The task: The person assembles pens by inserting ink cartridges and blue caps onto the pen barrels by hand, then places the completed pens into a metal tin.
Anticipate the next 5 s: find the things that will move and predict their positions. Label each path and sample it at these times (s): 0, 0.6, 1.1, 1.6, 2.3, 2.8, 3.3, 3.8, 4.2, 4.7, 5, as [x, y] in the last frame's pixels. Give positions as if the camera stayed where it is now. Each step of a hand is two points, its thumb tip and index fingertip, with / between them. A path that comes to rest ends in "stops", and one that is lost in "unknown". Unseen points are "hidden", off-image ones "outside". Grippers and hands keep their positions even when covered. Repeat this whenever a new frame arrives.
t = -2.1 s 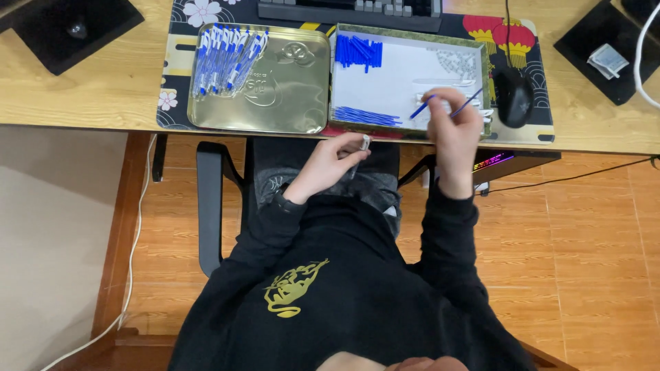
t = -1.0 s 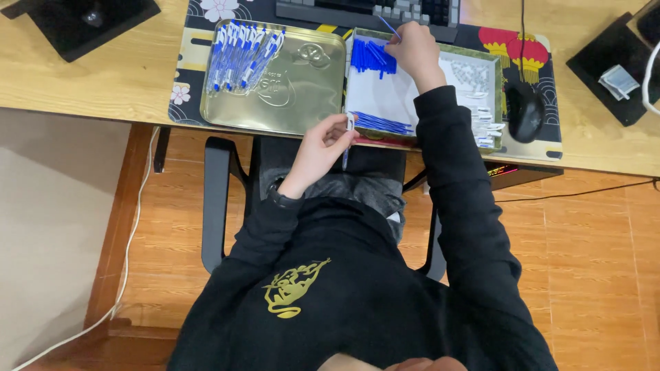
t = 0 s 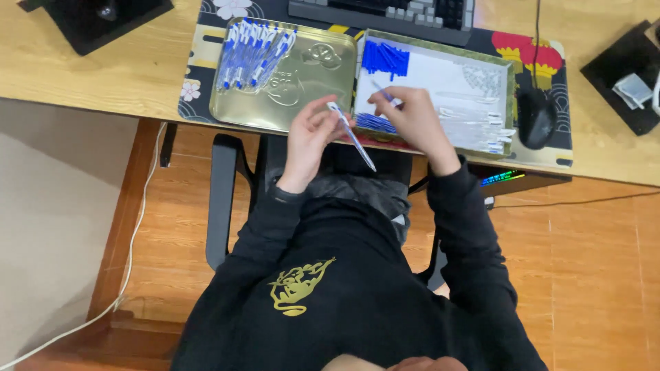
blue ink cartridge: [383, 93] [432, 103] [438, 101] [497, 45] [475, 45] [388, 124] [384, 100] [405, 89] [493, 84] [474, 104] [476, 93]
clear pen barrel with white clip: [352, 136] [406, 96] [444, 80] [503, 19] [482, 40] [383, 104] [382, 90] [396, 76] [468, 95] [465, 97] hidden
blue ink cartridge: hidden [385, 129] [384, 113] [389, 111] [387, 107] [369, 119] [376, 107] hidden hidden hidden hidden
left hand: [337, 114]/[334, 95] [378, 144]/[384, 139] [371, 138]/[375, 133] [371, 139]/[375, 133] [370, 137]/[373, 130] [369, 138]/[375, 134] [393, 165]/[403, 166] [393, 169]/[404, 171] [397, 172]/[407, 175] [394, 169]/[404, 170] [373, 145]/[383, 144]
right hand: [373, 93]/[372, 105] [399, 106]/[400, 104] [410, 98]/[409, 89] [463, 48]/[464, 52] [476, 61]/[484, 70] [381, 130]/[368, 121] [395, 109]/[392, 104] [414, 95]/[406, 82] [486, 99]/[486, 97] [479, 113]/[480, 106] [484, 99]/[484, 99]

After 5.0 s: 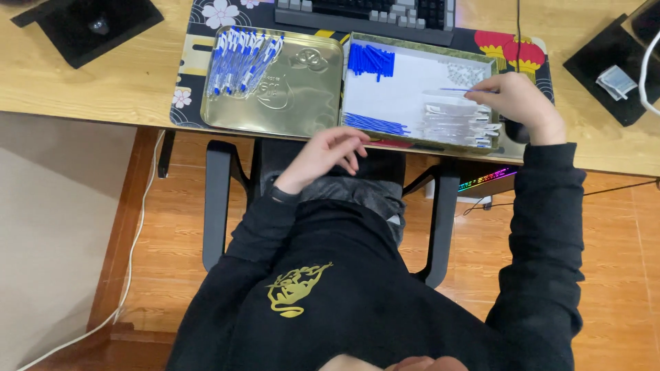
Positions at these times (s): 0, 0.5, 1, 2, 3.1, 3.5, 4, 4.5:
blue ink cartridge: [459, 90] [465, 89] [465, 104] [414, 121] [397, 165] [387, 166] [401, 146] [399, 149]
clear pen barrel with white clip: hidden [267, 58] [265, 52] [369, 148] [359, 150] [357, 135] [364, 154] [370, 153]
blue pen cap with stem: hidden hidden [276, 29] [378, 136] [353, 115] [345, 117] [359, 128] [379, 145]
left hand: [359, 142]/[370, 141] [268, 89]/[265, 87] [252, 77]/[253, 67] [373, 155]/[377, 149] [357, 133]/[363, 126] [356, 132]/[358, 124] [367, 144]/[367, 135] [380, 161]/[371, 149]
right hand: [467, 96]/[467, 96] [477, 103]/[460, 118] [468, 122]/[447, 118] [409, 135]/[392, 123] [370, 148]/[360, 140] [367, 146]/[359, 137] [380, 140]/[369, 139] [376, 147]/[370, 143]

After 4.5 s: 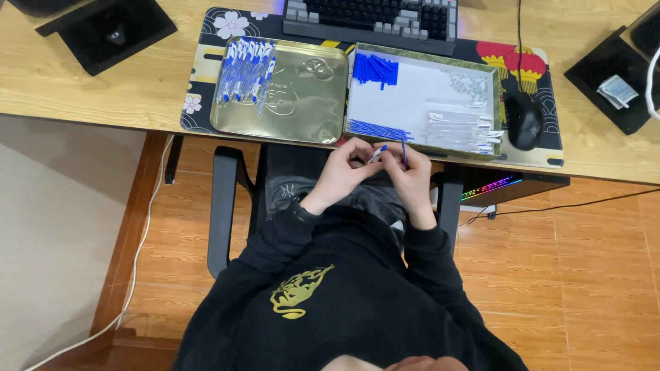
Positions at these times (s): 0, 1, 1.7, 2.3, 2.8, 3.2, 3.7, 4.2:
blue ink cartridge: [403, 153] [440, 146] [394, 109] [409, 51] [397, 43] [373, 104] [392, 115] [397, 105]
clear pen barrel with white clip: [375, 157] [375, 157] [344, 130] [344, 130] [347, 147] [340, 136] [340, 117] [374, 106]
blue pen cap with stem: [384, 148] [400, 155] [379, 123] [402, 66] [389, 62] hidden hidden hidden
left hand: [384, 164]/[375, 153] [383, 162]/[388, 155] [349, 132]/[356, 130] [351, 130]/[359, 129] [348, 130]/[364, 123] [330, 120]/[337, 107] [321, 115]/[312, 98] [360, 140]/[367, 138]
right hand: [381, 150]/[375, 146] [409, 145]/[406, 142] [380, 127]/[377, 116] [409, 72]/[411, 73] [399, 48]/[392, 66] [367, 108]/[355, 107] [369, 129]/[367, 114] [369, 107]/[366, 101]

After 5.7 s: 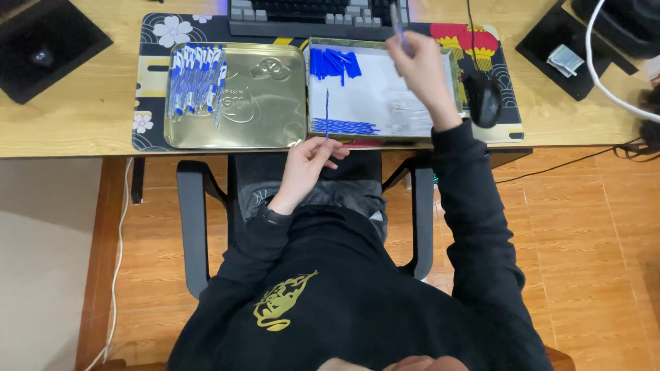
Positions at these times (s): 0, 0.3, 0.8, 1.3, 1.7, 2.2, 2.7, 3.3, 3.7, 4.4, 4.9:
blue ink cartridge: [398, 31] [327, 126] [335, 102] [341, 102] [426, 75] [434, 90] [424, 76] [418, 85] [411, 94] [407, 98] [404, 137]
clear pen barrel with white clip: [403, 19] [314, 113] [333, 96] [334, 93] [411, 69] [414, 100] [410, 84] [404, 95] hidden hidden hidden
blue ink cartridge: [327, 115] [312, 122] [329, 111] hidden hidden hidden hidden hidden hidden hidden hidden
clear pen barrel with white clip: [221, 91] [221, 91] [221, 91] [221, 91] [221, 91] [221, 91] [221, 91] [221, 91] [219, 79] [265, 86] [356, 146]
blue pen cap with stem: hidden hidden hidden hidden hidden hidden hidden [223, 64] [222, 64] [280, 61] [387, 136]
left hand: [333, 143]/[343, 146] [326, 143]/[335, 143] [340, 156]/[348, 150] [341, 160]/[352, 154] [343, 160]/[353, 155] [346, 162]/[356, 158] [345, 161]/[356, 157] [317, 140]/[327, 132] [226, 103]/[228, 98] [252, 109]/[255, 94] [336, 157]/[343, 136]
right hand: [388, 42]/[387, 55] [310, 133]/[306, 129] [340, 114]/[343, 105] [337, 106]/[339, 105] [413, 86]/[418, 79] [430, 104]/[432, 106] [422, 88]/[425, 88] [416, 92]/[420, 87] [406, 100]/[406, 94] [396, 104]/[394, 98] [376, 135]/[366, 133]

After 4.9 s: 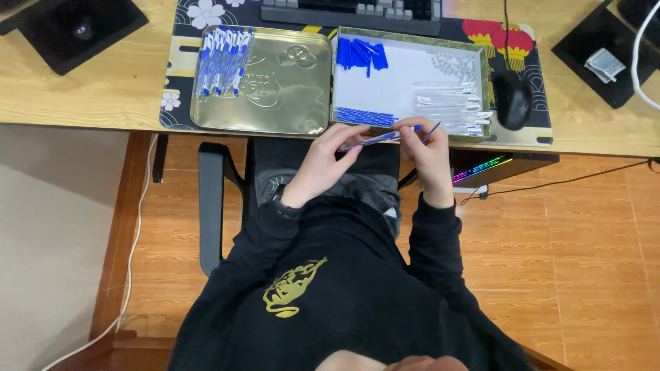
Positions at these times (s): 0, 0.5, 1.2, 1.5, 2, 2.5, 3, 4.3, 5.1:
blue ink cartridge: [432, 131] [393, 121] [392, 136] [388, 138] [383, 133] [383, 134] [383, 138] [386, 144] [398, 134]
clear pen barrel with white clip: [382, 137] [358, 135] [359, 136] [363, 137] [355, 130] [348, 123] [344, 124] [344, 140] [357, 144]
blue pen cap with stem: [416, 128] [375, 124] [371, 128] [374, 128] [365, 122] [356, 111] [347, 109] [346, 118] [372, 135]
left hand: [360, 147]/[369, 126] [358, 141]/[363, 126] [351, 133]/[362, 131] [360, 139]/[363, 132] [347, 131]/[353, 124] [345, 129]/[347, 117] [343, 126]/[343, 112] [351, 132]/[348, 120] [369, 149]/[359, 137]
right hand: [403, 127]/[393, 125] [380, 127]/[367, 125] [389, 121]/[373, 143] [382, 126]/[375, 155] [379, 125]/[359, 136] [378, 129]/[362, 131] [373, 133]/[360, 129] [368, 138]/[356, 134] [368, 136]/[366, 129]

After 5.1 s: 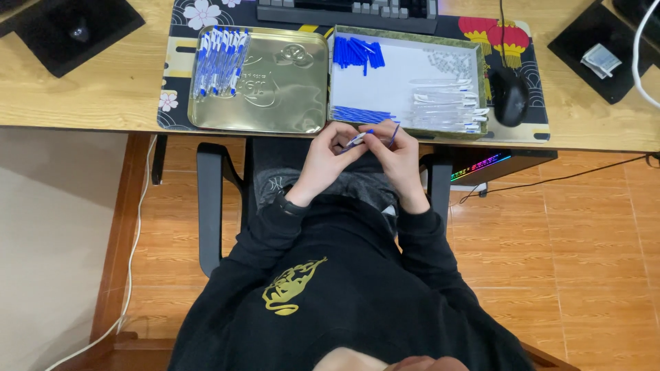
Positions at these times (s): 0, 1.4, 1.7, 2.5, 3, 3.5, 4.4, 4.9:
blue ink cartridge: [395, 132] [393, 17] [353, 20] [350, 100] [373, 107] [375, 97] [393, 90] [435, 41]
clear pen barrel with white clip: [354, 142] [349, 129] [343, 143] [342, 139] [352, 98] [347, 75] [400, 66] [439, 34]
blue pen cap with stem: [369, 133] [379, 31] [349, 38] hidden hidden hidden hidden hidden
blue ink cartridge: hidden hidden hidden hidden hidden [349, 120] [357, 106] [359, 98]
left hand: [366, 147]/[356, 135] [352, 131]/[358, 121] [352, 131]/[357, 122] [320, 111]/[324, 103] [337, 124]/[344, 118] [346, 131]/[354, 128] [350, 131]/[354, 128] [348, 129]/[354, 122]
right hand: [365, 134]/[363, 128] [381, 30]/[382, 33] [349, 36]/[356, 37] [337, 105]/[329, 100] [339, 116]/[339, 107] [345, 97]/[343, 94] [362, 86]/[356, 86] [434, 58]/[440, 62]

